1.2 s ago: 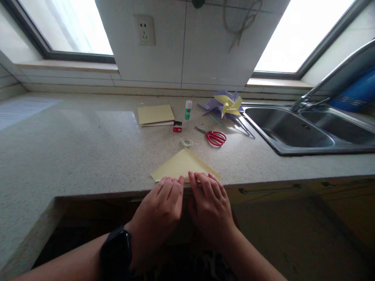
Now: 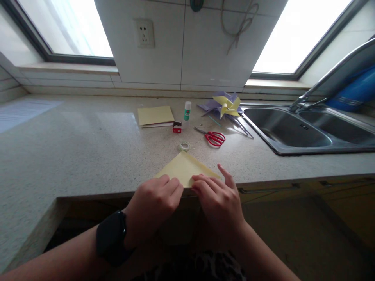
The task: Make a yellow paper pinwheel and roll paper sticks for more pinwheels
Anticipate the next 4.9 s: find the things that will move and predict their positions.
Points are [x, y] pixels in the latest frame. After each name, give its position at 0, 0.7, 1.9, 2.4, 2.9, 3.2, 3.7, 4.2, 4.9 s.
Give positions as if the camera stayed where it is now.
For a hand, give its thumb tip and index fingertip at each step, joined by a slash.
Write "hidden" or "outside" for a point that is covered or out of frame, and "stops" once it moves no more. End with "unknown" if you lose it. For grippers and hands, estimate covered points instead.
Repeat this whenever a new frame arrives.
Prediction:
yellow paper sheet / rolled stick: [185, 170] [183, 168] [184, 165] [184, 164] [184, 161] [184, 160] [184, 156] [185, 168] [188, 165]
left hand: [172, 190]/[176, 195] [174, 194]/[184, 176] [178, 194]/[184, 176] [181, 195]/[184, 173] [180, 193]/[186, 169] [181, 197]/[186, 167] [181, 193]/[186, 165] [176, 192]/[185, 177] [183, 198]/[190, 172]
right hand: [196, 185]/[194, 190] [194, 188]/[187, 178] [192, 193]/[188, 176] [191, 194]/[188, 174] [188, 195]/[188, 168] [188, 194]/[188, 165] [187, 192]/[185, 163] [192, 189]/[188, 183] [189, 191]/[188, 175]

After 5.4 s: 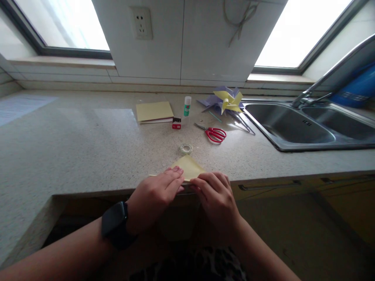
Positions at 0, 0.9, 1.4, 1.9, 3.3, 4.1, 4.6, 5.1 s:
yellow paper sheet / rolled stick: [187, 169] [186, 169] [185, 169] [186, 168] [185, 161] [187, 179] [187, 185] [187, 182]
small clear tape roll: [186, 149] [186, 149] [186, 149] [186, 149] [186, 149] [185, 162] [185, 170] [188, 173]
left hand: [180, 187]/[185, 178] [179, 190]/[184, 172] [181, 191]/[183, 175] [181, 190]/[183, 167] [181, 187]/[182, 163] [180, 188]/[183, 179] [180, 184]/[179, 186] [179, 183]/[180, 183]
right hand: [194, 186]/[191, 184] [195, 184]/[192, 172] [194, 185]/[192, 173] [191, 190]/[192, 165] [189, 187]/[191, 157] [198, 186]/[194, 184] stops

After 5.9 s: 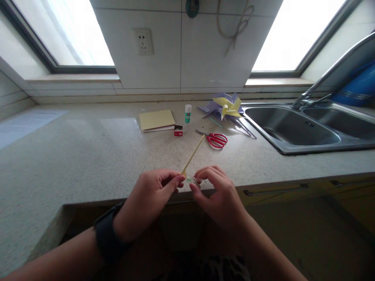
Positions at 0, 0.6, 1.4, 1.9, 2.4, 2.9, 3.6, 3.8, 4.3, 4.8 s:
yellow paper sheet / rolled stick: [183, 172] [186, 180] [191, 186] [196, 184] [191, 184] [192, 185] [194, 186] [192, 187] [190, 183] [191, 183]
small clear tape roll: [193, 181] [197, 185] [207, 191] [210, 192] [211, 193] [215, 193] [212, 185] [211, 187] [208, 192] [206, 187]
left hand: [185, 178]/[186, 184] [192, 185]/[192, 183] [197, 192]/[195, 183] [195, 193]/[199, 192] [196, 191]/[201, 181] [198, 193]/[200, 180] [197, 190]/[206, 179] [199, 195]/[208, 182] [192, 187]/[188, 179] [193, 186]/[190, 182]
right hand: [193, 184]/[197, 185] [199, 186]/[204, 192] [202, 191]/[203, 192] [197, 190]/[203, 192] [198, 190]/[204, 192] [203, 188]/[202, 191] [197, 184]/[202, 186] [196, 185]/[202, 190] [196, 187]/[199, 190] [200, 184]/[203, 190]

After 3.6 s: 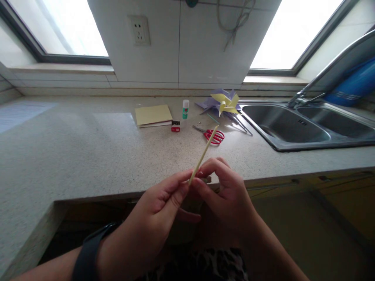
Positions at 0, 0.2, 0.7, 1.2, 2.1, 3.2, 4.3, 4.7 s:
yellow paper sheet / rolled stick: [191, 181] [190, 181] [188, 178] [189, 177] [182, 173] [178, 167] [178, 172] [176, 173]
small clear tape roll: [209, 180] [208, 181] [206, 186] [204, 181] [197, 176] [195, 168] [188, 170] [175, 166]
left hand: [195, 185]/[204, 174] [196, 189]/[205, 177] [190, 182]/[185, 174] [191, 180]/[187, 177] [189, 177]/[186, 178] [185, 167]/[183, 170] [184, 169]/[184, 173] [183, 169]/[182, 175]
right hand: [195, 179]/[199, 181] [193, 180]/[199, 185] [193, 182]/[196, 184] [197, 178]/[200, 185] [191, 177]/[197, 183] [197, 172]/[196, 171] [195, 174]/[193, 172] [197, 171]/[192, 171]

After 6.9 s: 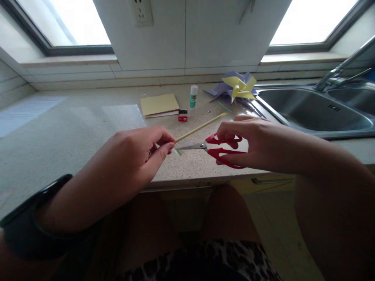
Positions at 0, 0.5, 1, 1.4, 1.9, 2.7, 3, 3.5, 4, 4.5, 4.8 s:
yellow paper sheet / rolled stick: [178, 140] [176, 142] [177, 144] [180, 138] [178, 138] [178, 138] [175, 131] [170, 136] [167, 135] [165, 134] [166, 120]
red-handled scissors: [214, 148] [211, 147] [208, 149] [204, 144] [201, 143] [198, 142] [210, 133] [224, 121] [223, 114] [218, 116] [218, 116]
left hand: [173, 149]/[174, 147] [170, 151]/[173, 149] [171, 154]/[173, 150] [176, 145]/[176, 146] [176, 143]/[176, 146] [175, 143]/[174, 144] [173, 136]/[174, 141] [171, 136]/[174, 140] [168, 136]/[171, 140] [167, 133]/[169, 136] [167, 118]/[170, 122]
right hand: [219, 160]/[221, 146] [214, 157]/[220, 146] [211, 158]/[218, 148] [210, 150]/[213, 146] [203, 146]/[211, 146] [199, 145]/[206, 146] [210, 136]/[224, 138] [222, 122]/[231, 129] [221, 115]/[227, 119] [215, 112]/[219, 115] [174, 114]/[179, 120]

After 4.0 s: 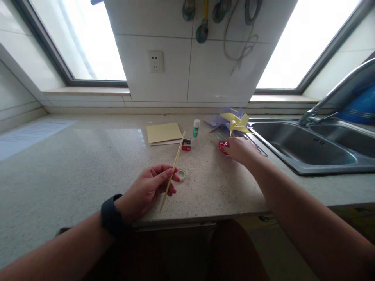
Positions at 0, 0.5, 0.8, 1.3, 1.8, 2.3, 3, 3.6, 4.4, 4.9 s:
yellow paper sheet / rolled stick: [173, 169] [172, 167] [173, 154] [178, 152] [177, 153] [179, 155] [179, 153] [180, 148] [183, 149] [188, 148]
left hand: [175, 170]/[178, 173] [174, 167]/[176, 169] [176, 153]/[177, 155] [179, 153]/[182, 154] [178, 154]/[180, 154] [181, 156]/[182, 151] [179, 154]/[178, 148] [183, 157]/[182, 159] [183, 161]/[188, 162] [185, 162]/[188, 168]
right hand: [221, 145]/[227, 149] [216, 145]/[219, 147] [181, 150]/[186, 154] [178, 151]/[180, 155] [177, 153]/[181, 157] [179, 154]/[182, 157] [180, 153]/[186, 154] [182, 149]/[187, 150] [182, 151]/[177, 149] [184, 152]/[183, 153]

